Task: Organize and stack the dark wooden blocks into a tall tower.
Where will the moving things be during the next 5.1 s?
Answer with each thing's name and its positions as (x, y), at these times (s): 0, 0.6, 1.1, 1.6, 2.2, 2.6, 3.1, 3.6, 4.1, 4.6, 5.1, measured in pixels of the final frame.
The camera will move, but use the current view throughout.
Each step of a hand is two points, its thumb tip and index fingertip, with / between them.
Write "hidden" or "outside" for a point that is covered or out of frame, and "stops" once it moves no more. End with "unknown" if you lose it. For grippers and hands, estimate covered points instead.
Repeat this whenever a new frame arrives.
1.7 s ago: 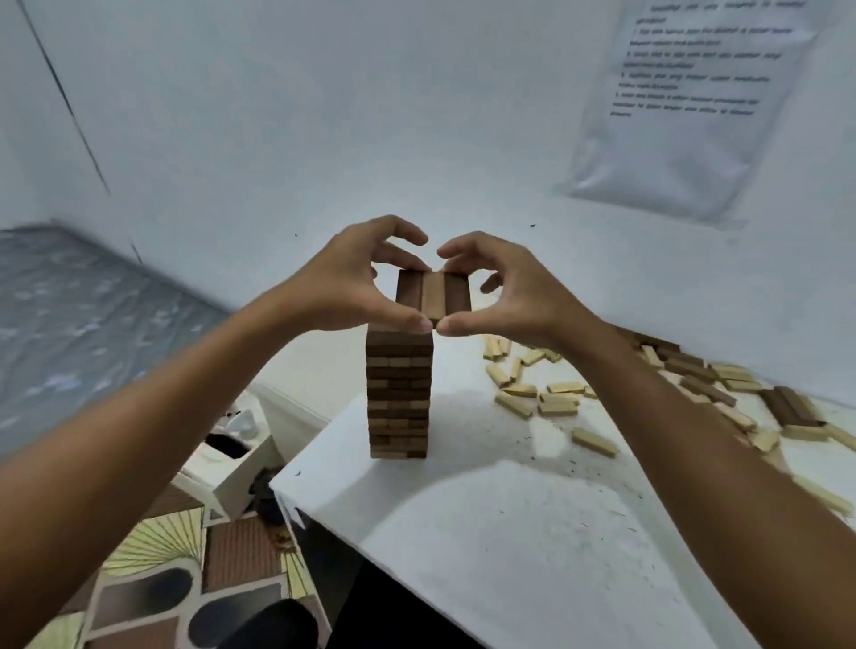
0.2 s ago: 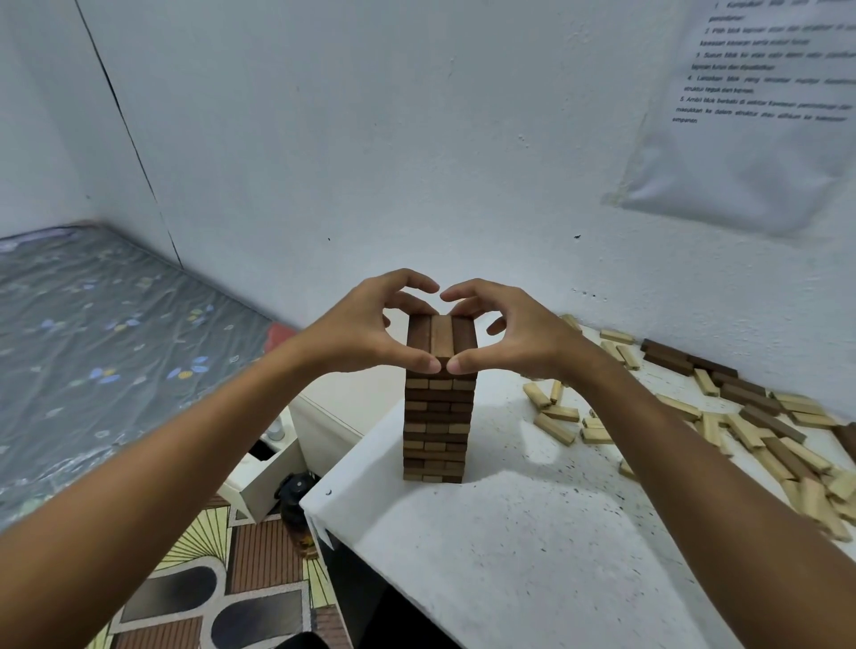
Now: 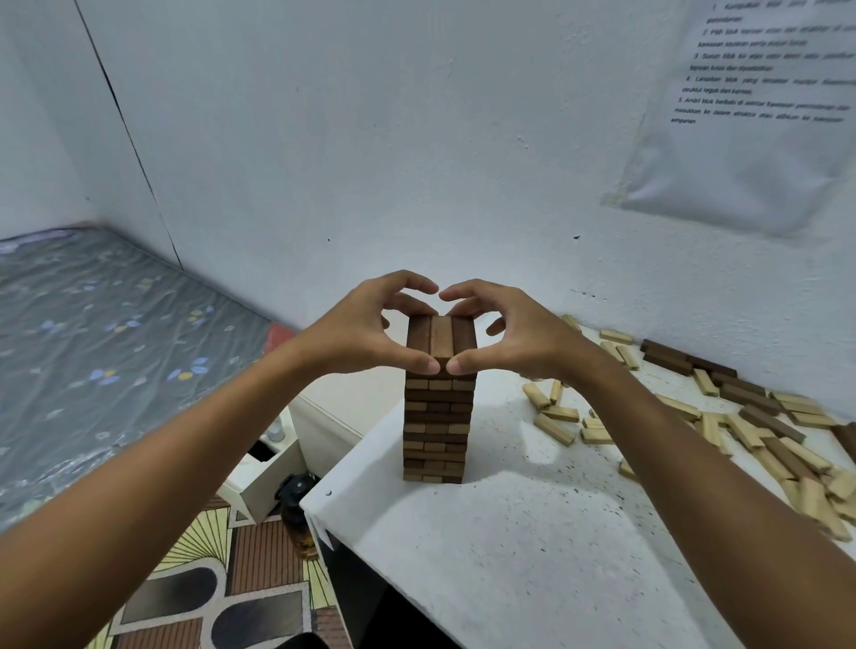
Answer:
grey-brown wooden block: hidden hidden hidden (775, 423) (775, 423) (775, 423) (783, 415) (779, 406) (781, 389) (759, 478) (680, 574)
dark brown wooden block: hidden hidden hidden hidden hidden hidden hidden outside (817, 435) (797, 514) (730, 621)
reddish-brown wooden block: hidden hidden hidden hidden hidden hidden hidden hidden hidden (837, 498) (763, 597)
left hand: (442, 362)/(438, 292) (441, 365)/(439, 292) (480, 282)/(477, 269) (673, 339)/(663, 295) (774, 440)/(765, 413) (743, 432)/(752, 422) (763, 420)/(781, 419) (767, 412)/(775, 394) (772, 404)/(786, 360) (759, 500)/(772, 453) (692, 617)/(686, 552)
right hand: (446, 363)/(439, 294) (445, 364)/(435, 293) (496, 290)/(494, 268) (679, 314)/(672, 291) outside (818, 447)/(815, 436) (772, 438)/(772, 453) outside (820, 440)/(818, 427) (782, 508)/(787, 484) (708, 599)/(721, 590)

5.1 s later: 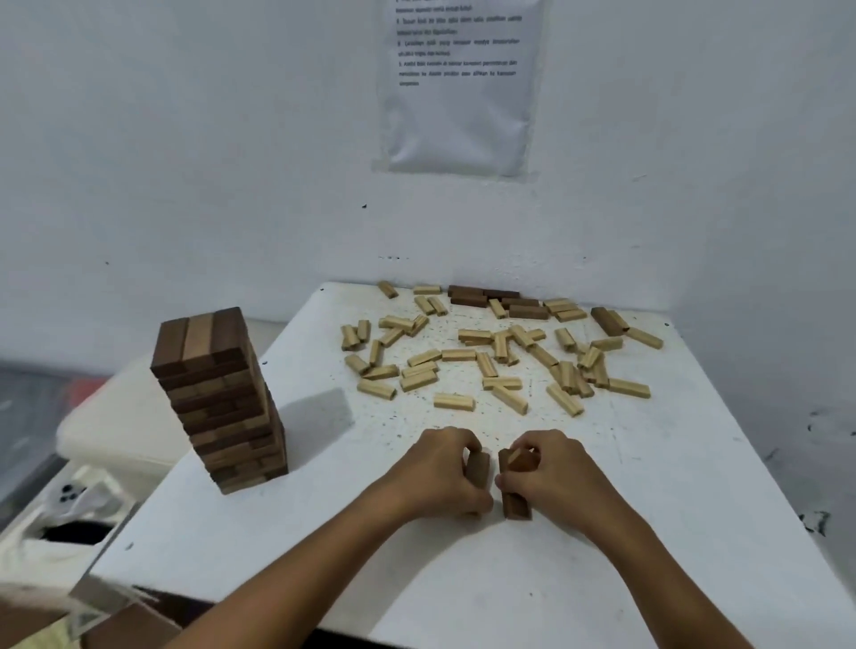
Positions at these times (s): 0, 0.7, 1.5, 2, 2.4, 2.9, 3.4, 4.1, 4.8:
grey-brown wooden block: (477, 470) (461, 498) (470, 495) (471, 476) (490, 467) (493, 467) (496, 468) (498, 466) (471, 398)
dark brown wooden block: (514, 488) (492, 500) (492, 501) (491, 487) (496, 485) (497, 485) (495, 485) (497, 483) (474, 415)
reddish-brown wooden block: (524, 460) (537, 490) (514, 507) (509, 500) (502, 507) (496, 508) (492, 509) (496, 506) (476, 438)
left hand: (488, 499)/(484, 451) (477, 538)/(484, 465) (493, 539)/(498, 450) (479, 511)/(495, 436) (502, 523)/(515, 426) (452, 427)/(463, 393) (453, 415)/(472, 397) (479, 524)/(483, 429) (457, 452)/(460, 375)
right hand: (497, 479)/(506, 468) (519, 459)/(515, 458) (512, 497)/(507, 463) (495, 517)/(499, 469) (520, 507)/(517, 484) (552, 422)/(529, 394) (536, 433)/(523, 401) (504, 533)/(508, 443) (488, 456)/(482, 377)

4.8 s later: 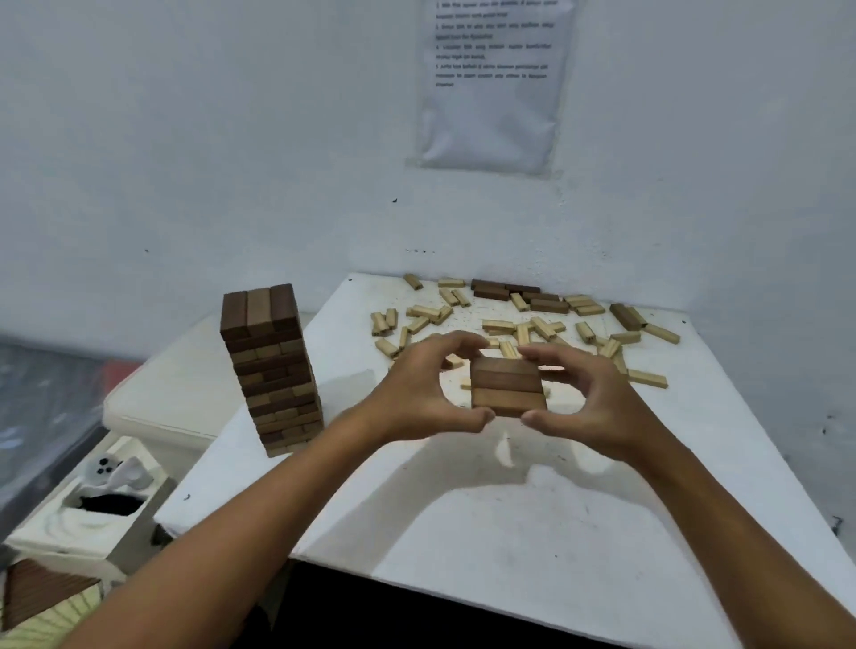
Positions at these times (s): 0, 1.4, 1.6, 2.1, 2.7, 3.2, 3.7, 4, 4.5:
grey-brown wooden block: (504, 365) (243, 268) (244, 271) (248, 280) stops
dark brown wooden block: (507, 381) (244, 279) (245, 282) (249, 290) stops
reddish-brown wooden block: (508, 401) (245, 295) (247, 298) (250, 306) stops
left hand: (492, 412)/(492, 348) (230, 307)/(233, 260) (231, 310)/(235, 262) (236, 315)/(239, 268) (244, 330)/(237, 269) (243, 327)/(239, 268) (242, 328)/(237, 272) (238, 310)/(234, 272) (233, 279)/(229, 253)
right hand: (520, 418)/(514, 348) (268, 302)/(250, 256) (269, 306)/(253, 260) (271, 312)/(251, 265) (271, 326)/(252, 258) (270, 325)/(252, 258) (270, 324)/(251, 256) (266, 323)/(255, 256) (267, 293)/(261, 247)

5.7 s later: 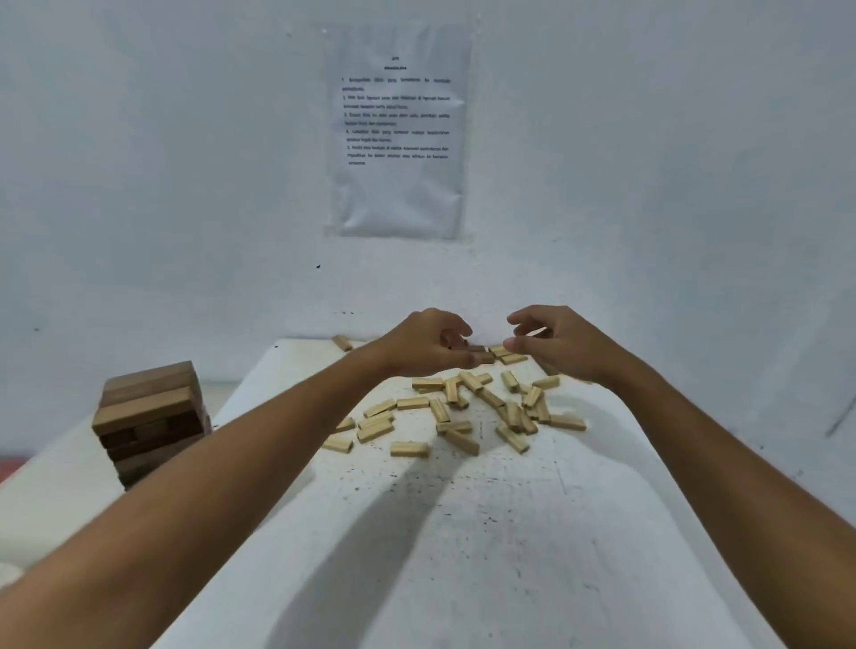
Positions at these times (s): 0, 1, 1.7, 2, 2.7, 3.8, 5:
brown wooden block: hidden (475, 348) (452, 342) (452, 352) (436, 509) (430, 540) (435, 542)
dark brown wooden block: hidden (485, 357) (470, 350) (467, 353) (474, 503) (453, 542) (457, 545)
brown wooden block: hidden (535, 359) hidden hidden (485, 507) (485, 546) (477, 544)
left hand: (481, 360)/(470, 334) (475, 363)/(480, 356) (455, 347)/(451, 326) (459, 355)/(454, 339) (449, 496)/(437, 483) (454, 591)/(455, 500) (450, 587)/(453, 485)
right hand: (504, 339)/(505, 320) (534, 355)/(545, 365) (482, 349)/(482, 346) (481, 360)/(486, 354) (487, 482)/(480, 475) (476, 532)/(477, 485) (465, 586)/(463, 489)

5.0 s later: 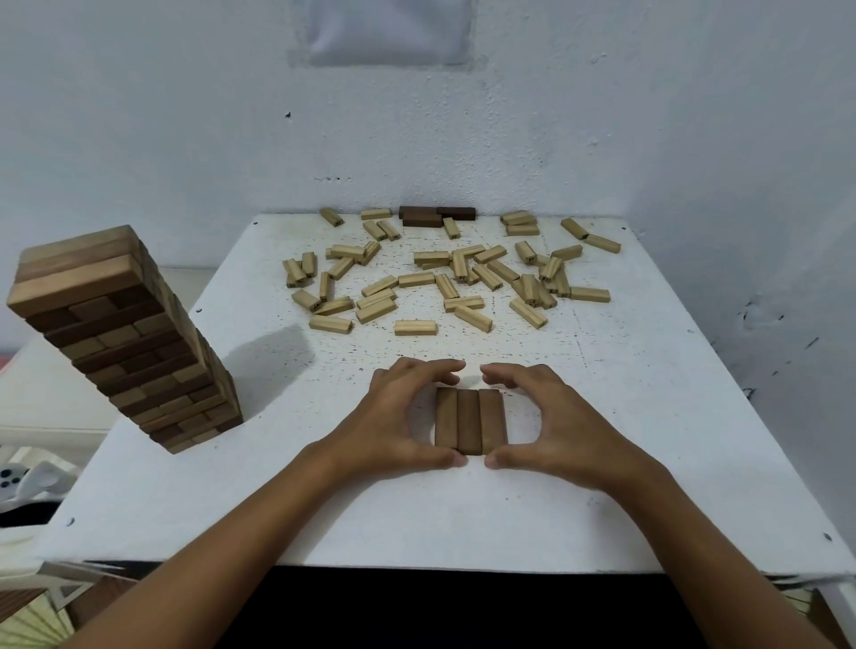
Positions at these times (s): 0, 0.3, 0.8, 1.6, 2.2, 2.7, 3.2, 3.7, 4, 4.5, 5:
brown wooden block: (447, 419) (447, 419) (447, 420) (315, 257) (31, 207) (25, 245) (26, 255) stops
dark brown wooden block: (469, 422) (469, 421) (469, 422) (345, 255) (61, 196) (55, 234) (56, 244) (62, 245) stops
brown wooden block: (492, 420) (493, 420) (493, 420) (381, 250) (107, 187) (96, 222) (94, 232) (100, 233) (101, 233) (99, 234) (105, 240)
left hand: (464, 460)/(464, 363) (469, 460)/(465, 361) (469, 456)/(462, 370) (354, 300)/(320, 192) (39, 229)/(4, 138) (47, 269)/(14, 188) (39, 275)/(17, 194) (42, 272)/(21, 195) (43, 275)/(26, 194) (38, 277)/(23, 192) (12, 170)/(21, 146)
right hand: (479, 459)/(477, 367) (475, 461)/(470, 367) (471, 459)/(470, 376) (358, 303)/(336, 203) (94, 238)/(50, 149) (62, 262)/(32, 194) (65, 270)/(34, 200) (75, 272)/(34, 198) (74, 272)/(27, 195) (68, 272)/(21, 195) (62, 164)/(72, 152)

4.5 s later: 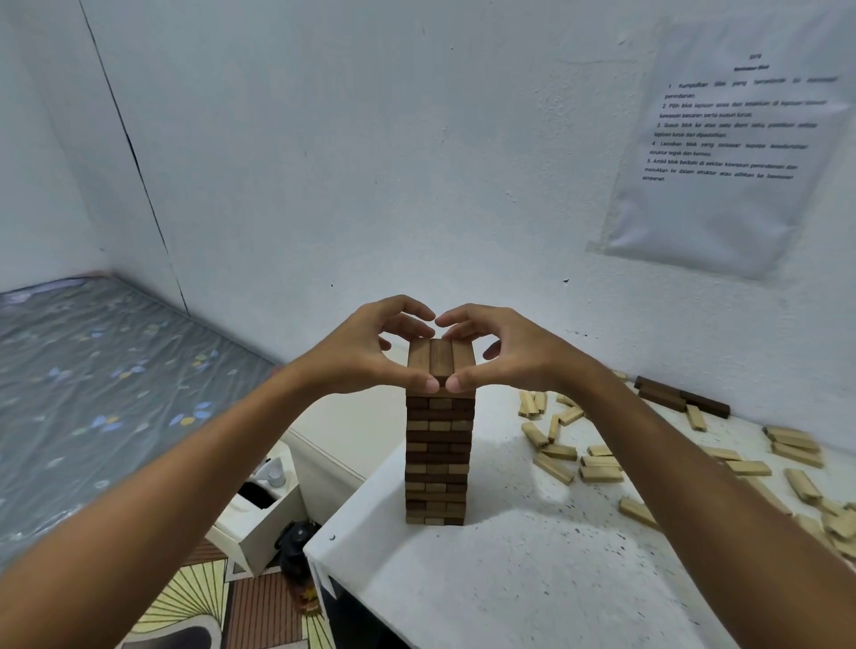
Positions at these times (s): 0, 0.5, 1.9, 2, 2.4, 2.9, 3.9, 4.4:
pair of dark wooden blocks: (659, 392) (659, 392) (659, 392) (659, 392) (667, 387) (671, 397) (679, 402) (749, 482)
very dark wooden blocks: (706, 404) (706, 404) (706, 404) (706, 404) (700, 400) (702, 410) (769, 438) (794, 496)
left hand: (439, 381)/(437, 321) (459, 319)/(455, 300) (680, 414)/(684, 403) (682, 407)/(695, 396) (670, 413)/(681, 401) (668, 409)/(673, 396) (683, 421)/(682, 397) (777, 497)/(767, 461)
right hand: (445, 379)/(433, 321) (474, 317)/(472, 305) (758, 427)/(750, 415) (747, 419)/(734, 407) (725, 424)/(706, 395) (729, 424)/(716, 405) (772, 440)/(775, 412) (804, 483)/(794, 447)

